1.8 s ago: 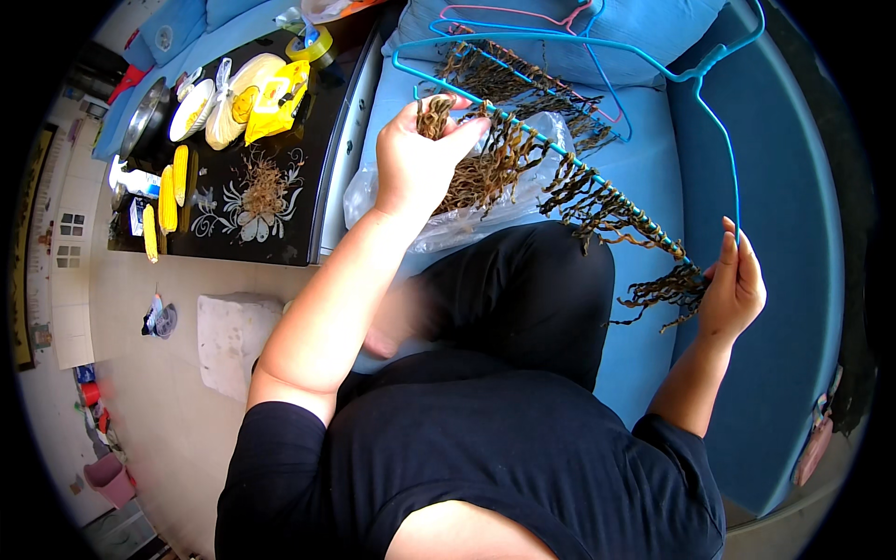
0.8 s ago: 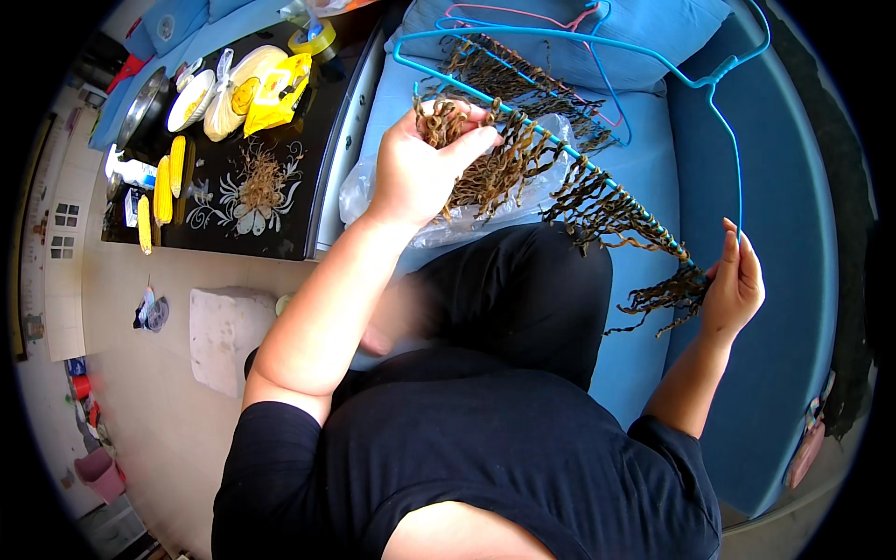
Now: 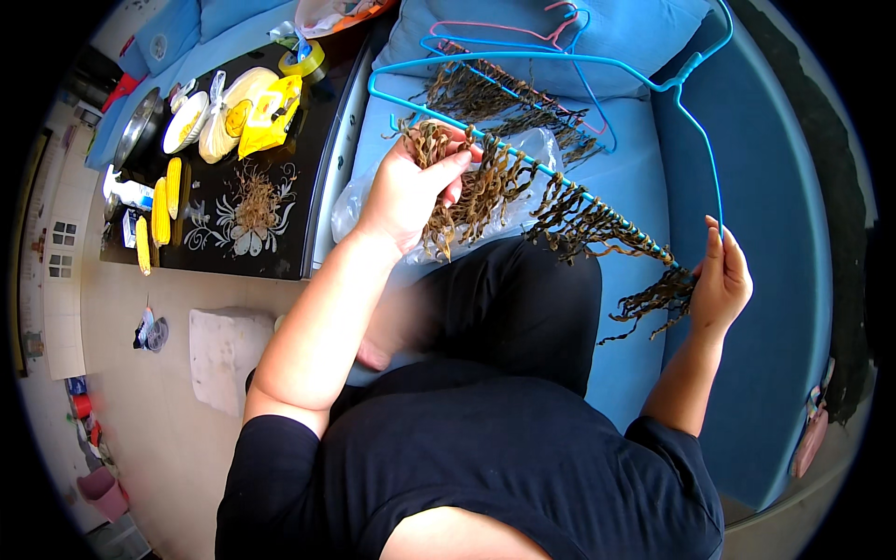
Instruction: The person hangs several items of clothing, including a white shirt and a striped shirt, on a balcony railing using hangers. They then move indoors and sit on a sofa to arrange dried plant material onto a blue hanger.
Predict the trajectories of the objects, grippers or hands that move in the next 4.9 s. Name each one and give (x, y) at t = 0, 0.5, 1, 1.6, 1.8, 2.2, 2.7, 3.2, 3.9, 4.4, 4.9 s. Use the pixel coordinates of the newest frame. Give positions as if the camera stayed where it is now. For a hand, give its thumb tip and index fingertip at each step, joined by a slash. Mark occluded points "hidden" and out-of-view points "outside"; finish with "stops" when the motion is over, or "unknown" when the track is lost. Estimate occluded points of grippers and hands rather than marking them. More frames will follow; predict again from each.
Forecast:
large blue clothes hanger: (560, 179) (568, 178) (564, 180) (563, 192) (558, 195) (566, 195) (554, 208) (653, 122) (636, 133) (517, 185) (502, 197)
bunch of dried bean strands: (431, 157) (426, 160) (418, 160) (435, 157) (411, 133) (442, 152) (416, 156) (448, 187) (455, 194) hidden hidden
bunch of dried bean strands: hidden hidden hidden hidden hidden hidden (488, 196) (579, 109) (546, 130) (427, 206) (421, 229)
left hand: (464, 152)/(462, 141) (458, 155)/(460, 139) (442, 135)/(452, 138) (465, 154)/(463, 149) (457, 125)/(450, 129) (465, 157)/(457, 157) (449, 127)/(465, 121) (473, 158)/(473, 163) (419, 171)/(426, 166) (413, 195)/(385, 172) (415, 205)/(400, 195)
right hand: (713, 232)/(713, 218) (716, 236)/(714, 223) (717, 239)/(716, 225) (712, 249)/(719, 233) (715, 251)/(721, 235) (717, 254)/(725, 236) (703, 249)/(712, 232) (756, 241)/(754, 231) (755, 247)/(748, 233) (722, 258)/(718, 241) (706, 252)/(700, 235)

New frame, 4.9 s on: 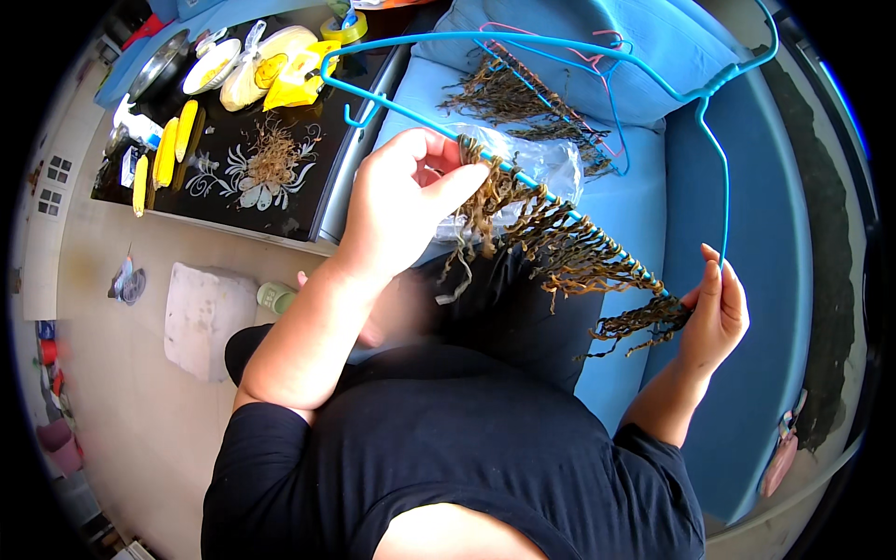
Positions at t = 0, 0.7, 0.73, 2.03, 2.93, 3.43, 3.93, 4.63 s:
large blue clothes hanger: (540, 189) (545, 195) (545, 196) (537, 190) (541, 209) (534, 202) (534, 201) (630, 181)
bunch of dried bean strands: (480, 196) (493, 193) (494, 193) (470, 151) (360, 153) (456, 180) (465, 180) (447, 243)
bunch of light brown dried bean strands: hidden hidden hidden (566, 273) (556, 283) (556, 280) (558, 277) (613, 268)
left hand: (481, 173)/(465, 161) (496, 185)/(476, 171) (495, 185)/(475, 173) (468, 136)/(460, 129) (287, 64)/(338, 81) (486, 181)/(476, 180) (476, 162)/(464, 160) (451, 258)/(438, 238)
right hand: (712, 265)/(709, 250) (697, 262)/(696, 249) (697, 262)/(696, 248) (669, 255)/(677, 240) (664, 256)/(671, 244) (670, 255)/(677, 244) (669, 258)/(676, 245) (729, 264)/(728, 255)

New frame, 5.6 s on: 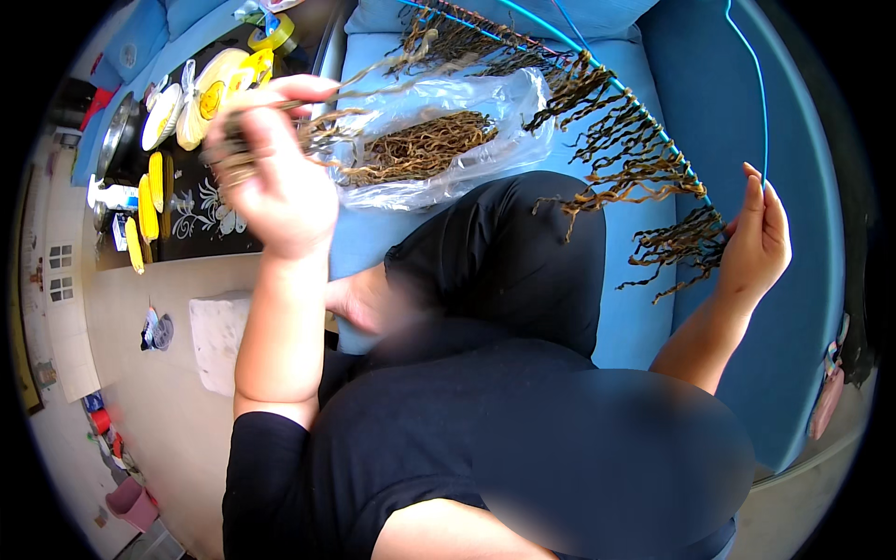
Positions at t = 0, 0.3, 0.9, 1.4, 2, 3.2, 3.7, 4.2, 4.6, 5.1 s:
large blue clothes hanger: (616, 84) (667, 85) (625, 102) (481, 124) (441, 143) (430, 154) (447, 149) (492, 130) (454, 145) (437, 169)
bunch of dried bean strands: (287, 137) (399, 79) (475, 127) hidden hidden hidden hidden hidden hidden hidden
bunch of dried bean strands: (588, 112) (632, 101) (604, 119) (444, 136) (411, 159) (392, 168) (261, 136) (339, 179) (403, 187) (358, 194)
bunch of light brown dried bean strands: (616, 190) (653, 174) (653, 196) (570, 199) (548, 218) (528, 226) (534, 230) (549, 221) (540, 252) (534, 254)
left hand: (254, 119)/(286, 103) (445, 69)/(437, 60) (487, 127)/(483, 110) (420, 127)/(400, 89) (354, 157)/(338, 137) (386, 166)/(372, 168) (248, 165)/(277, 164) (367, 208)/(360, 181) (434, 196)/(423, 165) (386, 201)/(363, 176)
right hand: (754, 178)/(749, 166) (777, 192)/(773, 181) (760, 204)/(757, 191) (698, 175)/(693, 155) (667, 175)/(666, 156) (663, 185)/(657, 166) (670, 175)/(666, 160) (681, 173)/(676, 160) (678, 180)/(667, 166) (659, 184)/(660, 169)

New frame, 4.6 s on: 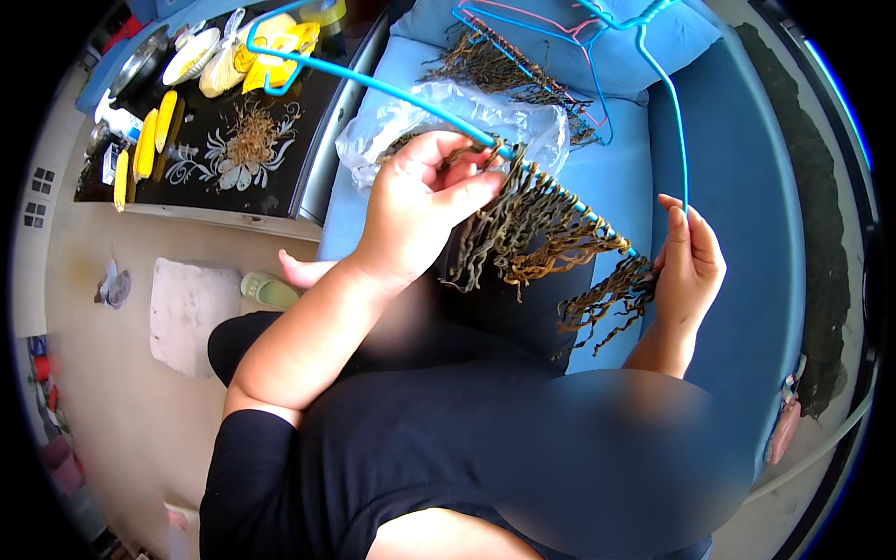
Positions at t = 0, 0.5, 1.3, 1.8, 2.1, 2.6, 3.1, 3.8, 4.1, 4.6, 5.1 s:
large blue clothes hanger: (497, 147) (479, 163) (486, 165) (466, 178) (505, 159) (489, 143) (471, 151) (456, 150) (449, 150) (481, 150) (576, 117)
bunch of dried bean strands: (469, 161) (424, 155) (446, 157) (444, 185) (366, 124) (431, 160) (423, 150) (402, 153) (417, 155) (413, 145) (400, 58)
bunch of light brown dried bean strands: (553, 255) (548, 254) (545, 239) (534, 246) (536, 241) (528, 245) (517, 240) (507, 238) (502, 237) (516, 234) (561, 214)
left hand: (495, 175)/(492, 147) (449, 169)/(436, 142) (442, 147)/(438, 158) (457, 183)/(446, 202) (344, 120)/(389, 156) (473, 180)/(461, 160) (459, 161)/(441, 163) (451, 165)/(429, 156) (450, 171)/(429, 168) (415, 168)/(419, 156) (429, 73)/(433, 73)
right hand: (677, 209)/(668, 198) (662, 210)/(663, 199) (651, 204)/(659, 194) (633, 200)/(640, 190) (640, 197)/(646, 187) (642, 196)/(635, 188) (622, 191)/(618, 184) unknown

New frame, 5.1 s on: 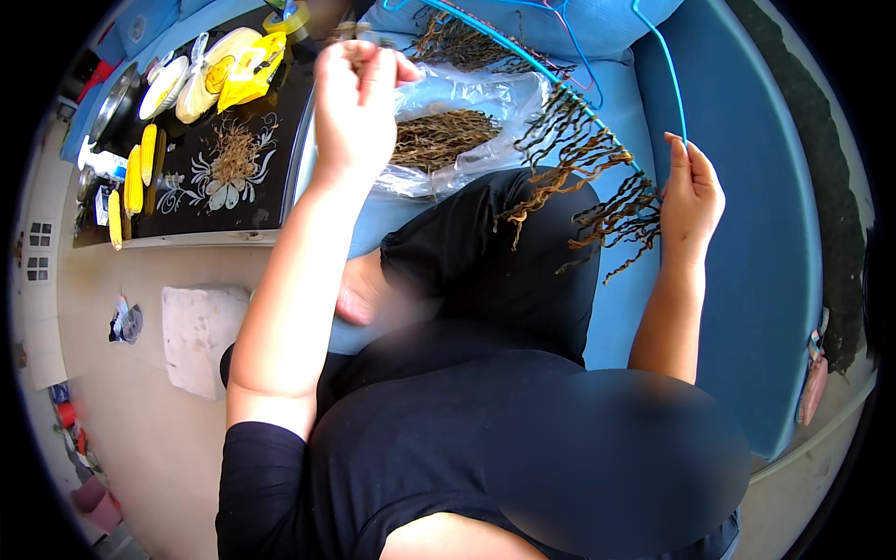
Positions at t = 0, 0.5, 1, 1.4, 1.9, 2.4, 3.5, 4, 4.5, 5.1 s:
large blue clothes hanger: (557, 81) (581, 99) (564, 101) (547, 94) (450, 109) (441, 125) (435, 138) (420, 149) (419, 151) (487, 131)
bunch of dried bean strands: (358, 49) (436, 167) (442, 140) hidden hidden hidden hidden hidden hidden hidden
bunch of dried bean strands: (557, 123) (573, 134) (564, 137) (545, 131) (480, 148) (469, 150) (461, 158) (440, 194) (441, 188) (435, 144)
bunch of light brown dried bean strands: (557, 185) (567, 190) (562, 189) (563, 182) (516, 199) (499, 202) (494, 206) (481, 237) (498, 212) (522, 203)
left hand: (390, 58)/(394, 57) (419, 183)/(437, 170) (410, 153)/(399, 140) (454, 104)/(455, 94) (462, 132)/(453, 124) (472, 153)/(451, 146) (468, 166)/(463, 159) (460, 172)/(466, 198) (460, 169)/(470, 193) (448, 162)/(416, 181)
right hand: (675, 144)/(670, 141) (687, 159)/(679, 154) (681, 159)/(674, 154) (678, 158)/(667, 148) (635, 153)/(622, 140) (621, 158)/(608, 145) (598, 155)/(590, 145) (595, 153)/(600, 140) (596, 144)/(600, 132) (615, 144)/(619, 131)

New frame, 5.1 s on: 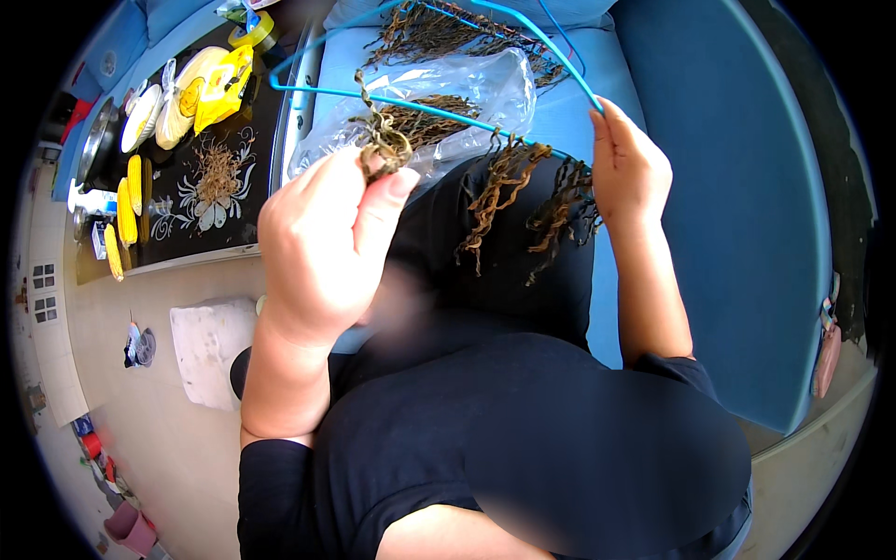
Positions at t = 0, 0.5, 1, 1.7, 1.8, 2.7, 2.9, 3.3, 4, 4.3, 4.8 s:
large blue clothes hanger: (455, 118) (515, 75) (470, 74) (362, 126) (363, 126) (373, 153) (372, 157) (372, 154) (397, 129) (402, 128) (435, 104)
bunch of dried bean strands: (384, 147) (417, 122) hidden hidden hidden hidden hidden hidden hidden hidden hidden
bunch of light brown dried bean strands: (501, 189) (535, 162) (516, 159) (454, 190) (455, 190) (453, 235) (450, 239) (437, 223) (399, 170) (398, 171) (432, 157)
left hand: (399, 165)/(372, 188) (416, 125)/(398, 126) (480, 137)/(474, 120) (453, 169)/(431, 158) (454, 169)/(431, 159) (440, 184)/(448, 191) (445, 191)/(454, 196) (425, 180)/(418, 182) (263, 130)/(283, 131) (211, 136)/(232, 135) (244, 96)/(270, 93)
right hand: (595, 115)/(598, 101) (655, 119)/(657, 110) (627, 106)/(626, 91) (564, 113)/(558, 93) (564, 113)/(557, 94) (553, 121)/(557, 108) (553, 124)/(557, 111) (557, 123)/(561, 110) (573, 111)/(578, 97) (589, 113)/(593, 100) (625, 121)/(627, 110)

